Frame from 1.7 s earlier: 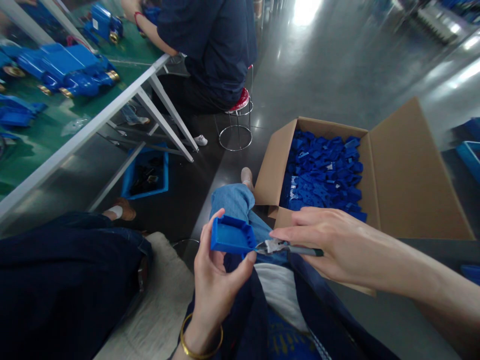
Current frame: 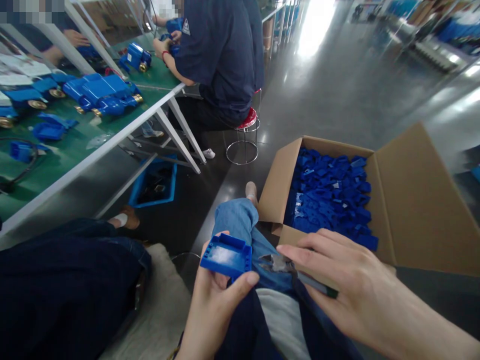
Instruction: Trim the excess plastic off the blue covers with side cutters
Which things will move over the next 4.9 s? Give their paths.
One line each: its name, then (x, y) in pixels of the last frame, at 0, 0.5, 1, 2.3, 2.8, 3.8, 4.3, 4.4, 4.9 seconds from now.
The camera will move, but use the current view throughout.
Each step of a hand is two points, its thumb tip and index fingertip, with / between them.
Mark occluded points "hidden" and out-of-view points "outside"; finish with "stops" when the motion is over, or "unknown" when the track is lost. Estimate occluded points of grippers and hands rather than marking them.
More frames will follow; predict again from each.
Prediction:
blue plastic cover: (227, 256) (244, 264) (244, 256) (246, 259) (246, 260) (252, 264) (249, 263) (248, 263) (246, 260)
gray-handled side cutters: (295, 272) (271, 248) (283, 243) (305, 278) (305, 278) (309, 282) (308, 284) (307, 283) (303, 281)
left hand: (252, 267)/(226, 235) (274, 280)/(244, 244) (266, 268)/(246, 247) (268, 275)/(239, 240) (269, 277)/(241, 241) (272, 285)/(248, 242) (272, 280)/(244, 243) (274, 283)/(245, 243) (269, 277)/(244, 245)
right hand: (302, 269)/(278, 256) (255, 262)/(257, 258) (277, 257)/(266, 244) (312, 274)/(289, 265) (312, 274)/(288, 266) (323, 279)/(295, 290) (318, 281)/(292, 273) (318, 279)/(291, 271) (315, 278)/(284, 266)

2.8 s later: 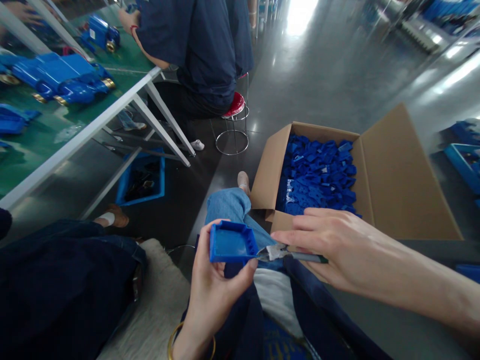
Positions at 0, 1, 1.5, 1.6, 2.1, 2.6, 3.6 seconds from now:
right hand: (296, 250)/(274, 245) (306, 252)/(280, 265) (301, 255)/(278, 251) (302, 253)/(277, 249) (299, 254)/(271, 245) (297, 257)/(276, 249) (296, 259)/(279, 254)

